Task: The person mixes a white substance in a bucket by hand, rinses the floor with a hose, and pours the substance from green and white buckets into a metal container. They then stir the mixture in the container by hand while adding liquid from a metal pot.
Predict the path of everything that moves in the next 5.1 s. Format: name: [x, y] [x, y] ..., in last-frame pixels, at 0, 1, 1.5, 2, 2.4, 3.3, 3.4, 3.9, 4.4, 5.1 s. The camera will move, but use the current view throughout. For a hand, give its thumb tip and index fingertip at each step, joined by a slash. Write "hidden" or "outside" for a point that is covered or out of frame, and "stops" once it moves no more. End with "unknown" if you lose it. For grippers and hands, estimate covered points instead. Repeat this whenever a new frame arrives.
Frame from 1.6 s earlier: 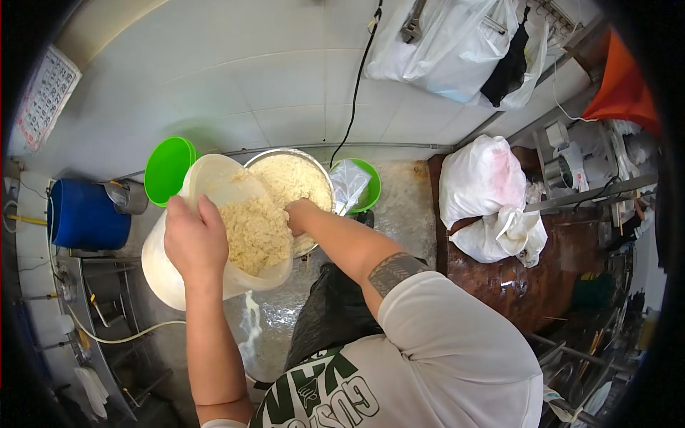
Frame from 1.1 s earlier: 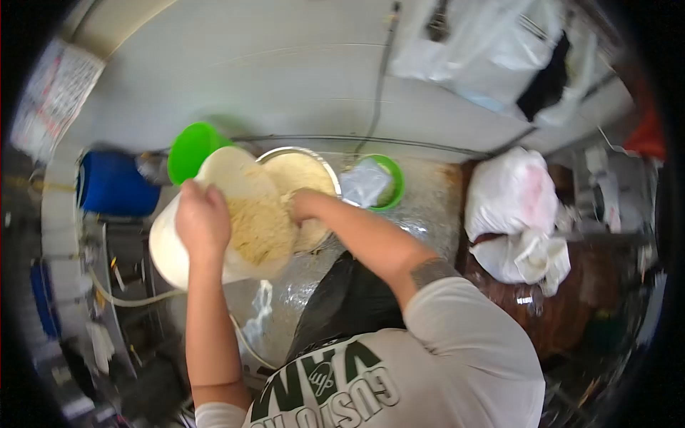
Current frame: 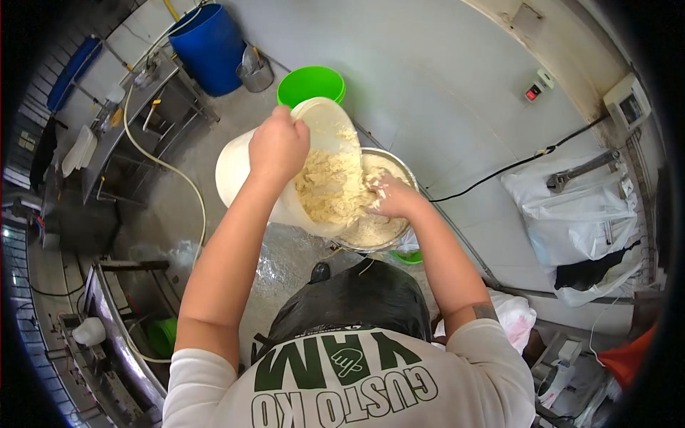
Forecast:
white plastic bucket: [293, 169] [296, 160] [293, 166] [285, 176] [228, 246] [236, 317] [236, 310] [234, 264] [273, 182] [308, 159]
left hand: [299, 123]/[287, 124] [348, 113]/[335, 112] [347, 119]/[332, 116] [231, 164]/[225, 160] [202, 267]/[200, 265] [224, 339]/[224, 340] [224, 333]/[223, 334] [212, 285]/[211, 282] [221, 198]/[220, 192] [299, 162]/[291, 157]
right hand: [365, 212]/[368, 186] [363, 222]/[367, 186] [363, 223]/[366, 213] [359, 219]/[360, 199] [333, 217]/[337, 194] [354, 226]/[359, 197] [357, 221]/[363, 204] [359, 217]/[358, 185] [362, 220]/[365, 202] [357, 196]/[356, 186]

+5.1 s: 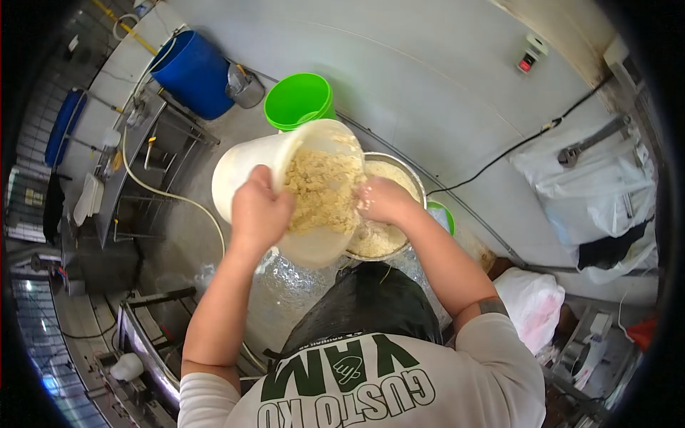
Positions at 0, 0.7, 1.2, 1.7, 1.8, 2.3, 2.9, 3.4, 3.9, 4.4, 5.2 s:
white plastic bucket: [291, 190] [295, 191] [276, 184] [283, 182] [288, 181] [301, 180] [313, 182] [303, 179] [298, 179] [282, 181] [257, 290]
left hand: [283, 196]/[274, 191] [263, 168]/[254, 167] [254, 179]/[245, 175] [271, 192]/[259, 192] [274, 191]/[262, 191] [288, 186]/[275, 187] [301, 189]/[290, 188] [302, 192]/[290, 186] [311, 209]/[298, 203] [250, 191]/[244, 182] [236, 319]/[233, 315]
right hand: [356, 211]/[354, 199] [303, 197]/[306, 183] [369, 213]/[367, 192] [367, 228]/[372, 218] [368, 229]/[372, 220] [360, 220]/[362, 196] [371, 237]/[369, 205] [365, 231]/[368, 218] [290, 222]/[288, 193] [368, 211]/[365, 188] [362, 227]/[364, 210]

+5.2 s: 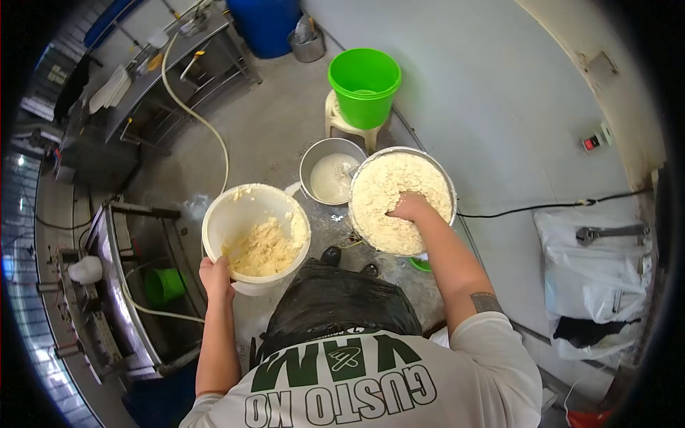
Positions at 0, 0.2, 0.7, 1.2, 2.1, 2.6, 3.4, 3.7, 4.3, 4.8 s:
white plastic bucket: [256, 238] [243, 258] [263, 231] [266, 215] stops
cream rubber hose: [226, 158] [226, 158] [226, 158] [226, 158] [226, 158] [226, 158] [168, 225] [160, 223] [193, 200] [308, 170]
left hand: [226, 260]/[223, 255] [221, 277]/[217, 275] [252, 246]/[250, 248] [255, 242]/[255, 245] [202, 290]/[200, 292] [180, 301]/[180, 303] [135, 290]/[137, 295] [132, 291]/[137, 296] [179, 222]/[179, 220] [280, 180]/[279, 180]
right hand: [385, 216]/[391, 201] [391, 219]/[392, 202] [378, 227]/[391, 184] [432, 237]/[440, 209] [367, 203]/[384, 176] [417, 212]/[421, 188] [369, 196]/[377, 197] [381, 201]/[388, 203] [402, 215]/[408, 214] [405, 213]/[410, 212]

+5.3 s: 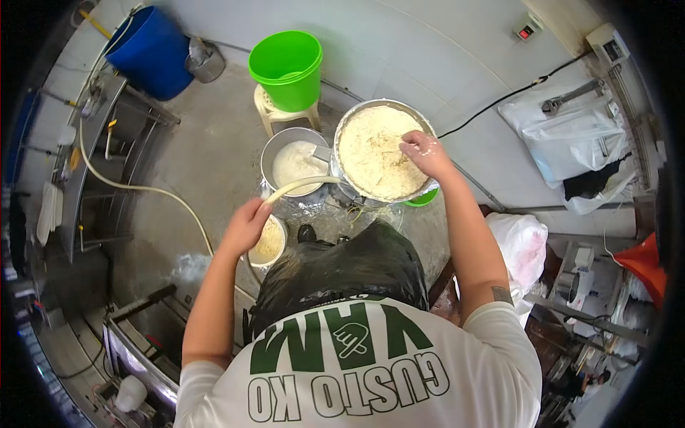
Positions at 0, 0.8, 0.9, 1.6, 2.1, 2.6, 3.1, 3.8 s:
cream rubber hose: [287, 188] [322, 182] [324, 184] [328, 189] [325, 203] [330, 205] [350, 199] [303, 191]
left hand: [269, 207]/[269, 210] [307, 209]/[303, 207] [312, 207]/[307, 206] [319, 213]/[318, 214] [309, 230]/[311, 228] [312, 234]/[313, 233] [332, 220]/[332, 215] [278, 229]/[283, 226]
right hand: [401, 149]/[404, 141] [372, 158]/[371, 151] [387, 181]/[387, 152] [375, 159]/[375, 138] [377, 171]/[381, 166] [382, 180]/[386, 153] [413, 144]/[417, 133] [328, 152]/[334, 144]

